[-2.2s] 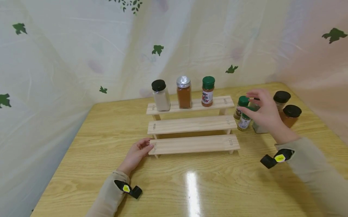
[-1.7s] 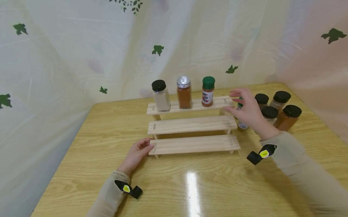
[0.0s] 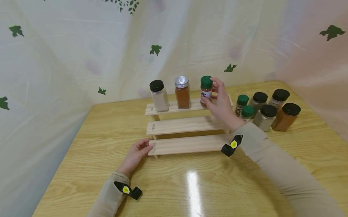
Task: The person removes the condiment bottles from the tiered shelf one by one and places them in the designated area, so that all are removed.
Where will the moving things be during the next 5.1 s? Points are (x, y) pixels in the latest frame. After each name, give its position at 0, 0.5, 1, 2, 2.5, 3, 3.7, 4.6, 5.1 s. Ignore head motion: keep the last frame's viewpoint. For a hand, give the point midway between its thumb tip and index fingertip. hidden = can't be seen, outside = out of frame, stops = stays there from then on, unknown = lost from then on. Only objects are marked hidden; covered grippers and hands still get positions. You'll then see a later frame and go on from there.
green-capped red spice bottle: (206, 92) (210, 91) (213, 94) (234, 113) (246, 120) (252, 132) (255, 133) stops
right hand: (207, 88) (211, 88) (215, 91) (236, 109) (247, 116) (252, 128) (254, 131) (256, 130) (258, 127)

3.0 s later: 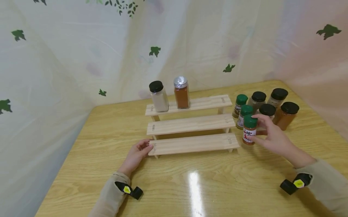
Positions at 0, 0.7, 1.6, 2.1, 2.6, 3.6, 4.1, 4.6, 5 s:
right hand: (251, 127) (253, 130) (255, 129) (257, 126) (260, 119) (231, 103) (211, 92) (193, 91) (187, 91)

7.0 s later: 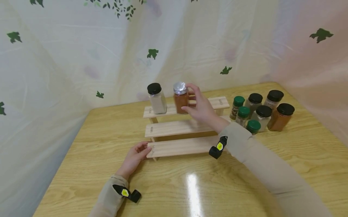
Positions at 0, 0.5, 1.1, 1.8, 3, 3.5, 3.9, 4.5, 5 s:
silver-capped orange spice jar: (181, 98) (188, 105) (209, 109) (260, 110) (273, 132) (271, 132) (272, 133) stops
right hand: (184, 96) (192, 104) (214, 109) (270, 110) (279, 128) (277, 129) (277, 130) (278, 129) (283, 122)

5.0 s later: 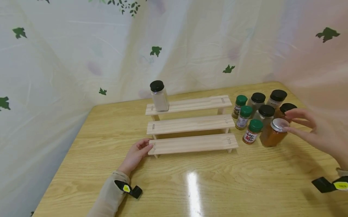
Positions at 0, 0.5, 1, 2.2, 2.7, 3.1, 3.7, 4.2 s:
black-capped white seasoning jar: (159, 96) (159, 96) (159, 96) (159, 96) (160, 96) (160, 97) (165, 98) (170, 101)
right hand: (286, 122) (262, 116) (215, 106) (162, 93) (159, 93) (160, 94) (165, 95) (171, 99)

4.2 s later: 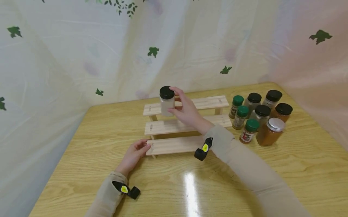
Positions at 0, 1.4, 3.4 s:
black-capped white seasoning jar: (167, 101) (229, 117) hidden
right hand: (169, 99) (235, 115) unknown

